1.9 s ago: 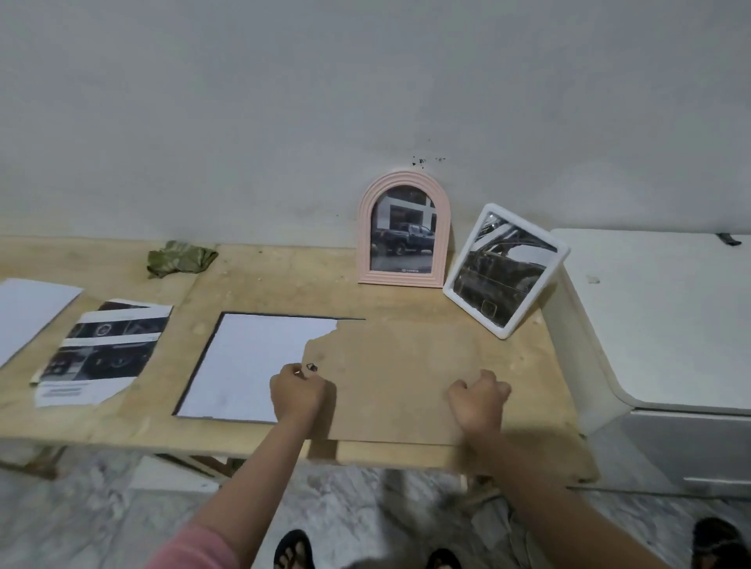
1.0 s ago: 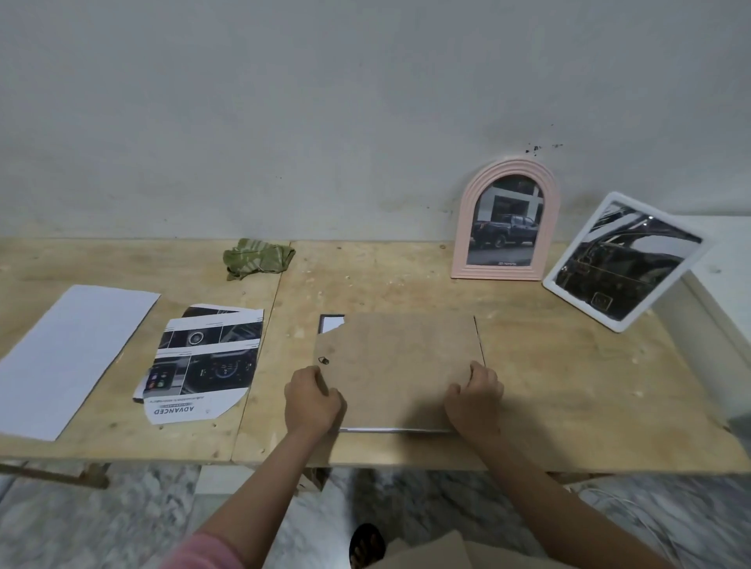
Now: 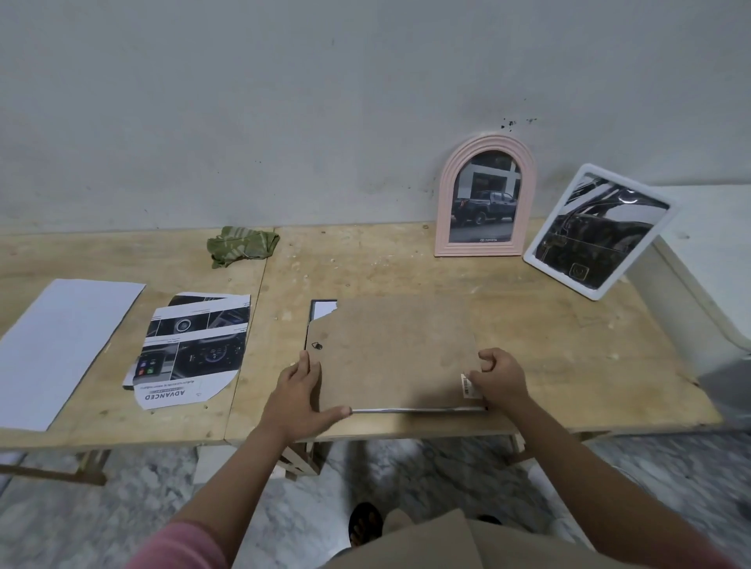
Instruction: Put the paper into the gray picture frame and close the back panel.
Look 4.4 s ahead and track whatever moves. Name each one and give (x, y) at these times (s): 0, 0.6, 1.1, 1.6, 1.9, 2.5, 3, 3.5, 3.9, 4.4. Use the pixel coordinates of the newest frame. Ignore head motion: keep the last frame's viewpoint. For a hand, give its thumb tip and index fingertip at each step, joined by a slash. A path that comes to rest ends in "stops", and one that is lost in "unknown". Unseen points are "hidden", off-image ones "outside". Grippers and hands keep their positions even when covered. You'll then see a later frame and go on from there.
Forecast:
left hand: (352, 407)/(315, 361) (342, 398)/(312, 352) (345, 391)/(327, 349) (371, 374)/(341, 357) (386, 335)/(366, 301) (387, 337)/(368, 308) (387, 341)/(362, 312) (388, 338)/(362, 311) (371, 344)/(345, 308) (367, 351)/(342, 315)
right hand: (470, 375)/(480, 360) (457, 380)/(473, 380) (461, 385)/(453, 342) (451, 370)/(453, 368) (416, 322)/(430, 300) (419, 329)/(430, 312) (401, 327)/(398, 308) (398, 327)/(398, 309) (411, 337)/(414, 317) (414, 323)/(433, 297)

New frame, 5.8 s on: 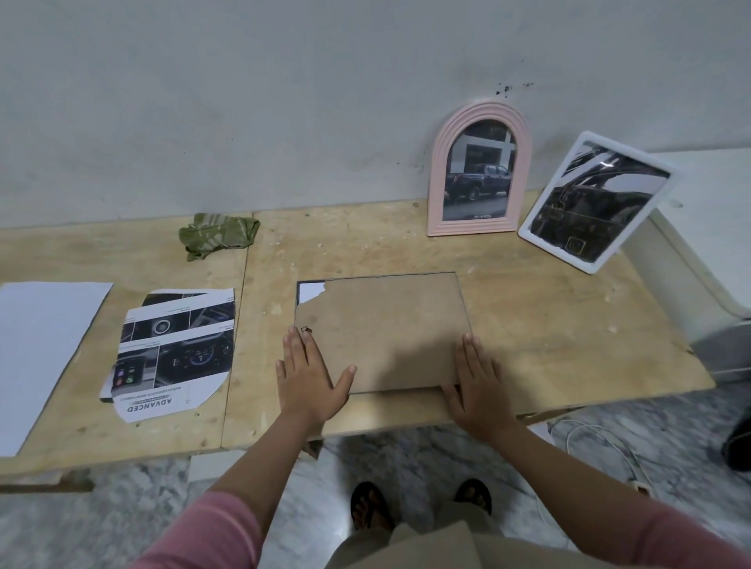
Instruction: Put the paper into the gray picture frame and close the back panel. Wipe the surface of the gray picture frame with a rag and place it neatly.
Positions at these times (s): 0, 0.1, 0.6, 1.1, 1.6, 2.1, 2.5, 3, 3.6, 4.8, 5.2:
brown backing board: (381, 333) (383, 333) (382, 332) (390, 318) (457, 300) hidden hidden hidden hidden hidden hidden
gray picture frame: (381, 333) (381, 333) (382, 332) (390, 318) (444, 286) (545, 264) (526, 256) (402, 270) (273, 273) (106, 286) (192, 243)
green rag: (217, 235) (217, 235) (217, 235) (217, 235) (217, 235) (217, 235) (217, 235) (217, 235) (217, 235) (197, 181) (211, 193)
left hand: (352, 364)/(303, 332) (353, 364)/(302, 333) (302, 343)/(292, 341) (309, 316)/(306, 311) (372, 177)/(396, 226) (444, 276)/(447, 293) (424, 298)/(440, 301) (300, 278)/(325, 287) (159, 307)/(192, 314) outside/(15, 325) (88, 257)/(115, 282)
right hand: (444, 379)/(461, 350) (442, 379)/(460, 351) (447, 341)/(468, 325) (408, 326)/(419, 311) (395, 259)/(369, 234) (592, 200)/(586, 206) (654, 235)/(620, 227) (492, 252)/(472, 258) (348, 229)/(338, 241) (208, 195)/(202, 191) (217, 233)/(201, 190)

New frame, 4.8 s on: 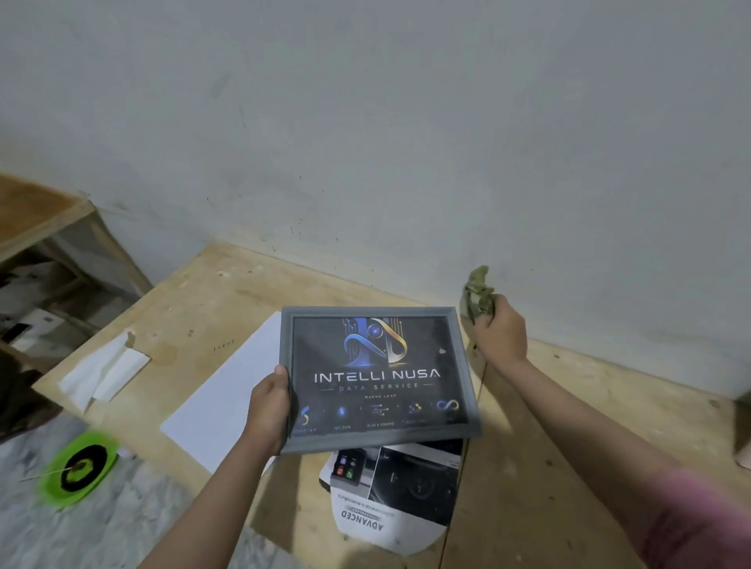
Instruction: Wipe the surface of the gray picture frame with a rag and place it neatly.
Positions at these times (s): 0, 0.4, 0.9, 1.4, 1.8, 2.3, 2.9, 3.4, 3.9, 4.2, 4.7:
gray picture frame: (375, 378) (502, 398) (702, 455) (695, 414) (707, 445) (677, 430) (670, 444) (749, 503) (684, 455) (640, 413) (599, 373)
green rag: (478, 296) (499, 322) (526, 374) (619, 476) (709, 345) (622, 438) (656, 408) (586, 334) (667, 332) (673, 344) (659, 399)
left hand: (280, 365)/(301, 386) (406, 375)/(417, 409) (547, 433)/(569, 461) (539, 408)/(569, 437) (552, 403)/(566, 447) (522, 402)/(541, 455) (536, 414)/(554, 469) (608, 433)/(615, 487) (529, 427)/(548, 487) (501, 411)/(519, 445) (480, 393)/(506, 429)
right hand: (489, 317)/(481, 309) (502, 374)/(501, 322) (613, 430)/(561, 370) (702, 534)/(640, 506) outside (703, 494)/(647, 449) (726, 452)/(672, 404) (675, 395)/(629, 331) (734, 390)/(711, 321) (743, 404)/(710, 341) (724, 432)/(694, 387)

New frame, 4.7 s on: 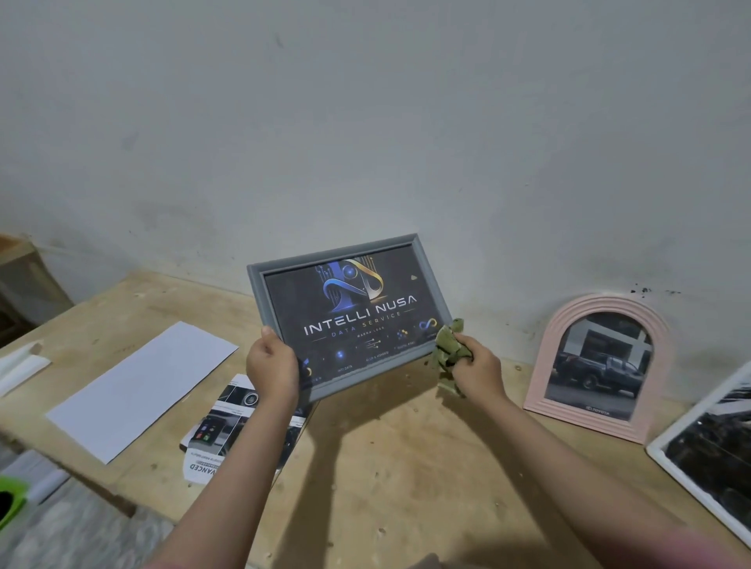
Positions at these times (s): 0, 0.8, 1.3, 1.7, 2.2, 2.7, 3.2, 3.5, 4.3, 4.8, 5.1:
gray picture frame: (354, 314) (336, 307) (297, 309) (355, 355) (295, 402) (325, 373) (331, 410) (329, 415) (339, 404) (336, 388) (337, 378)
green rag: (449, 354) (358, 353) (296, 406) (249, 274) (244, 341) (259, 387) (297, 486) (359, 409) (261, 323) (332, 316) (410, 299)
left hand: (263, 328)/(283, 354) (247, 329)/(274, 348) (204, 346)/(236, 348) (230, 345)/(245, 379) (212, 351)/(253, 349) (208, 367)/(272, 363) (261, 425)/(269, 418) (263, 424)/(264, 410) (271, 398)/(267, 384) (262, 382)/(260, 363) (262, 364)/(264, 350)
right hand: (468, 364)/(453, 335) (358, 395)/(353, 340) (326, 406)/(286, 399) (282, 298)/(252, 248) (275, 364)/(242, 332) (301, 413)/(248, 384) (336, 501)/(285, 501) (387, 422)/(357, 396) (282, 352)/(244, 321) (350, 332)/(337, 311) (419, 298)/(421, 310)

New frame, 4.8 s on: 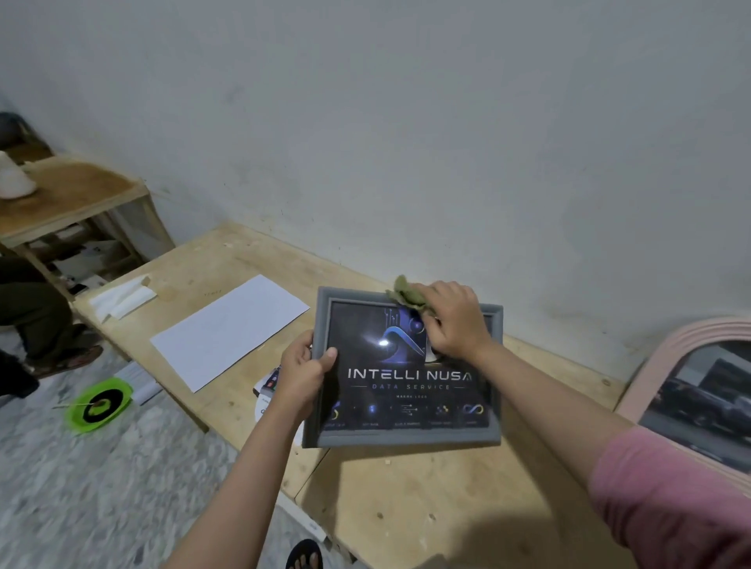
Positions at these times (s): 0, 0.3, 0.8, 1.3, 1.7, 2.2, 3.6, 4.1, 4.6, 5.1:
gray picture frame: (406, 370) (408, 361) (393, 318) (396, 310) (369, 295) (417, 352) (380, 372) (420, 391) (356, 372) (290, 323)
green rag: (410, 294) (494, 289) (503, 316) (492, 294) (383, 359) (382, 272) (454, 329) (378, 319) (417, 370) (424, 301)
left hand: (335, 350)/(334, 331) (337, 333)/(340, 319) (320, 321)/(322, 312) (326, 319)/(330, 316) (311, 317)/(315, 311) (332, 329)/(342, 331) (293, 333)/(303, 346) (302, 335)/(328, 352) (263, 328)/(279, 343) (209, 272)/(218, 300)
right hand: (427, 315)/(415, 290) (506, 289)/(505, 302) (499, 335)/(509, 311) (473, 311)/(471, 285) (400, 417)/(361, 380) (368, 305)/(360, 264) (464, 355)/(452, 343) (360, 375)/(327, 349) (436, 395)/(402, 373) (417, 294)/(419, 285)

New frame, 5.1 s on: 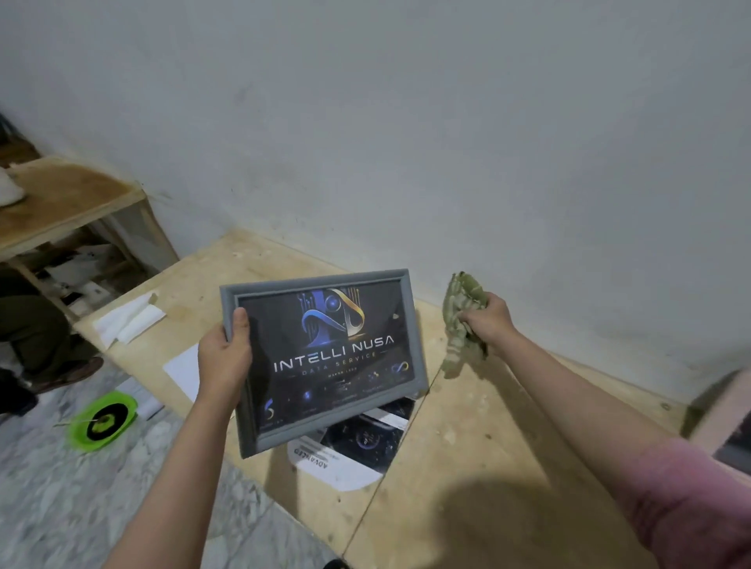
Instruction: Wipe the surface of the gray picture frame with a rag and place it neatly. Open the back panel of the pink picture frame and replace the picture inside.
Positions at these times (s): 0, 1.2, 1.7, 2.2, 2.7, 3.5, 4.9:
gray picture frame: (329, 358) (339, 337) (441, 334) (565, 322) (580, 330) (586, 331) (607, 337)
green rag: (464, 320) (430, 294) (422, 301) (414, 309) stops
pink arched picture frame: (729, 428) (729, 428) (729, 428) (729, 428) (729, 428) (729, 428) outside
left hand: (238, 306)/(247, 335) (275, 283)/(292, 300) (378, 273)/(392, 290) (471, 293)/(481, 286) (491, 296)/(495, 288) (527, 320)/(501, 317) (723, 399)/(726, 415)
right hand: (461, 317)/(462, 305) (445, 302)/(445, 301) (571, 327)/(539, 347) (707, 350)/(673, 359) (705, 364)/(676, 370) (709, 386)/(695, 387) outside

